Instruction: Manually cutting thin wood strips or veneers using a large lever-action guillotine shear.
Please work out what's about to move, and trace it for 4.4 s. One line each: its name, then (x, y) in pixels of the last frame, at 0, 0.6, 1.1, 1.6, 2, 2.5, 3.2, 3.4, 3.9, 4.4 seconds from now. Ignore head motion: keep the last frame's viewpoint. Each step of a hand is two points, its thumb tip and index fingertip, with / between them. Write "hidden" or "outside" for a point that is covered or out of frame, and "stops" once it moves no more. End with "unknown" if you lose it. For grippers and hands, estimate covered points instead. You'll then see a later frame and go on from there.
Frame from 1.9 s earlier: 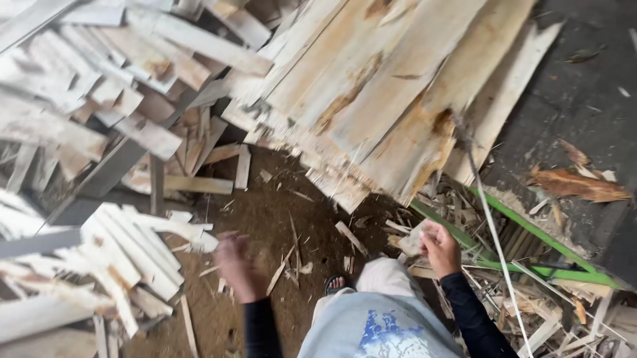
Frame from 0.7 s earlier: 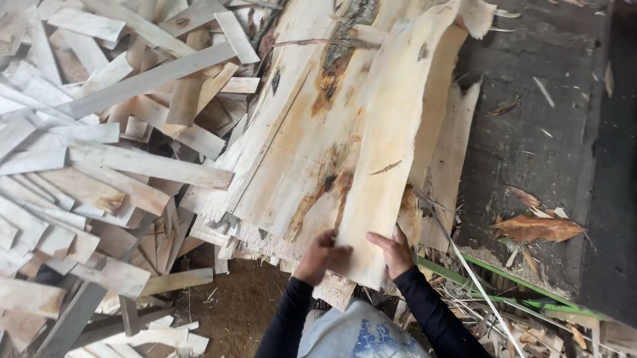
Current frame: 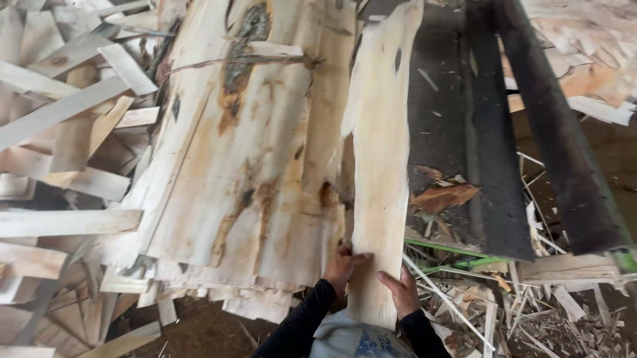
wide pale veneer sheet with a dark knot: (380, 159) (398, 148) (344, 188) (335, 203) (333, 199) (325, 191) (345, 181) (362, 184) (378, 166) (387, 165)
green shear blade lever with black handle: (557, 129) (557, 129) (557, 129) (557, 129) (557, 129) (557, 129) (557, 129) outside outside outside
left hand: (366, 255)/(370, 249) (370, 224)/(368, 207) (223, 251)/(239, 234) (343, 242)/(345, 241) (340, 220)/(343, 220) (348, 216)/(351, 223) (336, 209)/(344, 207) (343, 204)/(346, 203) (399, 200)/(390, 197) (397, 185)/(395, 188)
right hand: (379, 274)/(382, 258) (391, 264)/(395, 247) (437, 229)/(409, 222) (412, 260)/(400, 254) (418, 281)/(441, 267) (406, 292)/(411, 280) (580, 298)/(557, 288) outside/(604, 303) (577, 274)/(572, 260) (599, 277)/(594, 260)

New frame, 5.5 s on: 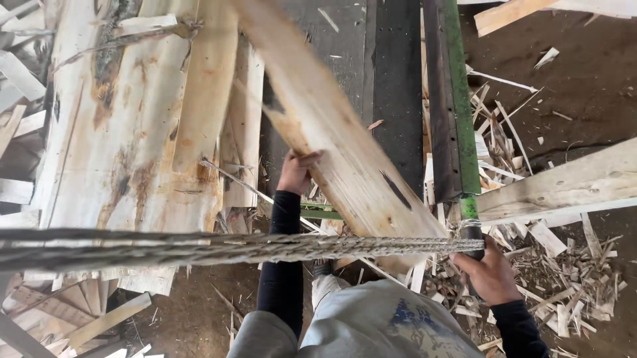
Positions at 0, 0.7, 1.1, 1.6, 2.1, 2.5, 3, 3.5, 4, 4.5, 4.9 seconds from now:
wide pale veneer sheet with a dark knot: (323, 134) (403, 129) (385, 115) (392, 114) (399, 116) (365, 130) (368, 140) (363, 128) (374, 131) (383, 136) (391, 150)
green shear blade lever with black handle: (450, 94) (441, 95) (433, 105) (432, 101) (437, 111) (456, 106) (488, 107) stops
thin veneer offcut: hidden hidden hidden hidden hidden (409, 203) (430, 222) (437, 265) hidden hidden hidden
left hand: (318, 153)/(315, 150) (400, 252)/(398, 250) (370, 225)/(371, 217) (377, 197)/(377, 197) (382, 197)/(380, 197) (345, 227)/(347, 225) (345, 258)/(354, 244) (343, 243)/(346, 238) (358, 241)/(356, 241) (392, 190)/(389, 175) (376, 191)/(379, 183)
right hand: (452, 254)/(464, 245) (452, 255)/(462, 234) (454, 251)/(469, 226) (469, 256)/(470, 235) (431, 254)/(445, 246) (447, 253)/(457, 240) (418, 238)/(412, 237) (421, 284)/(427, 281) (394, 245)/(404, 253) (400, 259)/(403, 243) (398, 259)/(414, 235)

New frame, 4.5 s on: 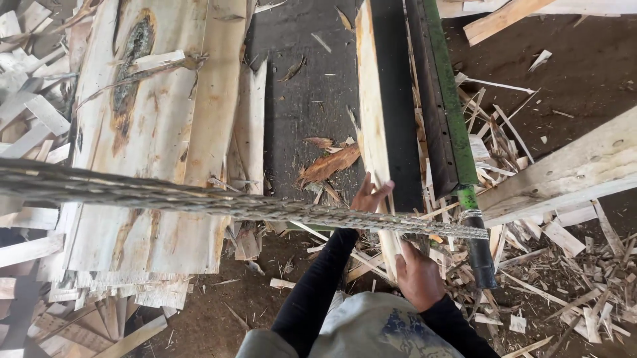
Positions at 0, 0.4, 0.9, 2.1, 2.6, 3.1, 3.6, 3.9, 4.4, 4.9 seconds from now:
wide pale veneer sheet with a dark knot: (374, 139) (381, 151) (392, 150) (394, 121) (397, 105) (393, 118) (383, 129) (391, 126) (389, 122) (394, 114)
green shear blade lever with black handle: (443, 94) (443, 94) (443, 94) (412, 95) (412, 97) (397, 108) (407, 111) (416, 106) (425, 116) (400, 112)
left hand: (389, 192)/(386, 178) (373, 193)/(375, 185) (382, 246)/(383, 247) (390, 200)/(371, 171) (394, 176)/(378, 146) (391, 175)/(373, 148) (372, 208)/(359, 183) (376, 192)/(377, 201) (382, 189)/(379, 183) (392, 173)/(374, 151)
right hand: (397, 255)/(399, 240) (395, 256)/(410, 233) (416, 251)/(429, 248) (448, 252)/(462, 226) (442, 253)/(461, 222) (445, 251)/(460, 222) (443, 263)/(457, 235) (444, 258)/(458, 233) (451, 257)/(454, 238) (437, 250)/(451, 225)

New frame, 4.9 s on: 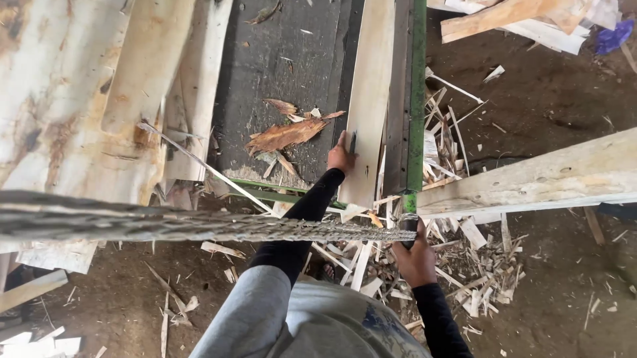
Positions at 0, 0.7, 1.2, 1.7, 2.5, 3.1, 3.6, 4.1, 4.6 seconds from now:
wide pale veneer sheet with a dark knot: (370, 94) (367, 112) (344, 122) (338, 133) (234, 180) (75, 220) hidden hidden hidden
green shear blade lever with black handle: (406, 94) (387, 121) (399, 108) (411, 115) hidden hidden hidden hidden hidden
left hand: (358, 155)/(343, 130) (357, 152)/(342, 127) (337, 176)/(320, 154) (320, 220)/(320, 211) (234, 224)/(238, 214) (92, 301)/(94, 295) outside (96, 275)/(91, 260) (85, 217)/(69, 204)
right hand: (396, 242)/(411, 219) (377, 241)/(396, 218) (391, 248)/(411, 221) (400, 248)/(411, 225) (276, 302)/(276, 283) (238, 271)/(239, 268) outside (185, 268)/(185, 255) (131, 164)/(139, 130)

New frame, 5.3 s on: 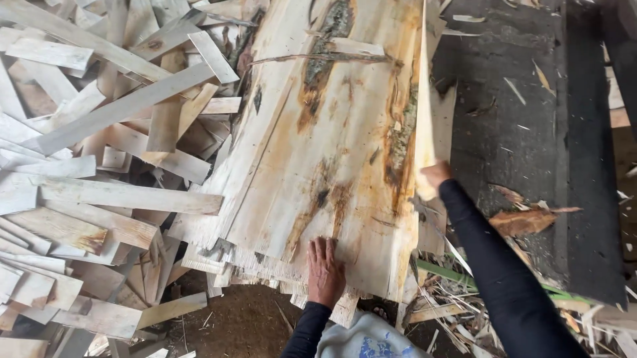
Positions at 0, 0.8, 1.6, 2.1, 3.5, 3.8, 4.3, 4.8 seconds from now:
narrow yellowish veneer sheet: (426, 99) (506, 140) (555, 171) (586, 173) (617, 222) (604, 223) (604, 205) (593, 188)
left hand: (343, 267)/(329, 239) (415, 233)/(408, 212) (411, 242)/(404, 225) (411, 287)/(407, 279) (562, 268)/(554, 254) (549, 284)/(537, 249) (563, 280)/(551, 247) (564, 246)/(557, 217)
right hand: (420, 171)/(427, 164) (482, 218)/(478, 214) (567, 264)/(559, 258) (591, 259)/(595, 259) (615, 340)/(594, 318) (580, 329)/(571, 319) outside outside

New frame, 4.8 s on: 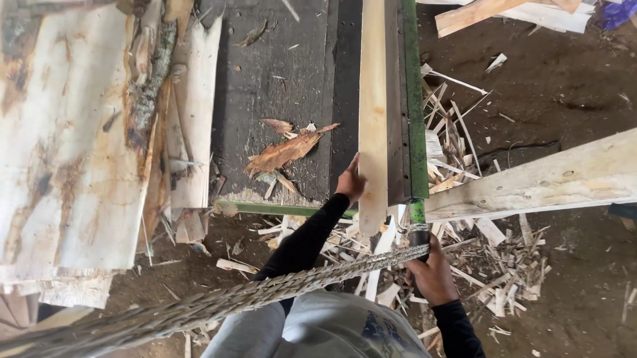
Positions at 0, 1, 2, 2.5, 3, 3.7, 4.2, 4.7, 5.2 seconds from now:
narrow yellowish veneer sheet: (373, 114) (378, 110) (366, 115) (363, 120) (366, 123) (335, 135) (292, 154) (228, 177) (200, 147)
green shear blade lever with black handle: (406, 99) (416, 107) (392, 119) (388, 118) (390, 127) (403, 113) (404, 113) (402, 125) (403, 131)
left hand: (366, 180)/(358, 152) (369, 178)/(361, 151) (355, 175)/(350, 148) (351, 175)/(348, 145) (354, 175)/(350, 146) (332, 164)/(307, 145) (276, 161)/(273, 150) (259, 177)/(269, 189) (254, 152)/(254, 150)
right hand: (407, 258)/(412, 240) (408, 257)/(426, 230) (387, 257)/(403, 232) (391, 254)/(409, 228) (383, 254)/(399, 231) (404, 260)/(417, 233) (404, 259)/(419, 231) (402, 263)/(418, 236) (406, 264)/(417, 244)

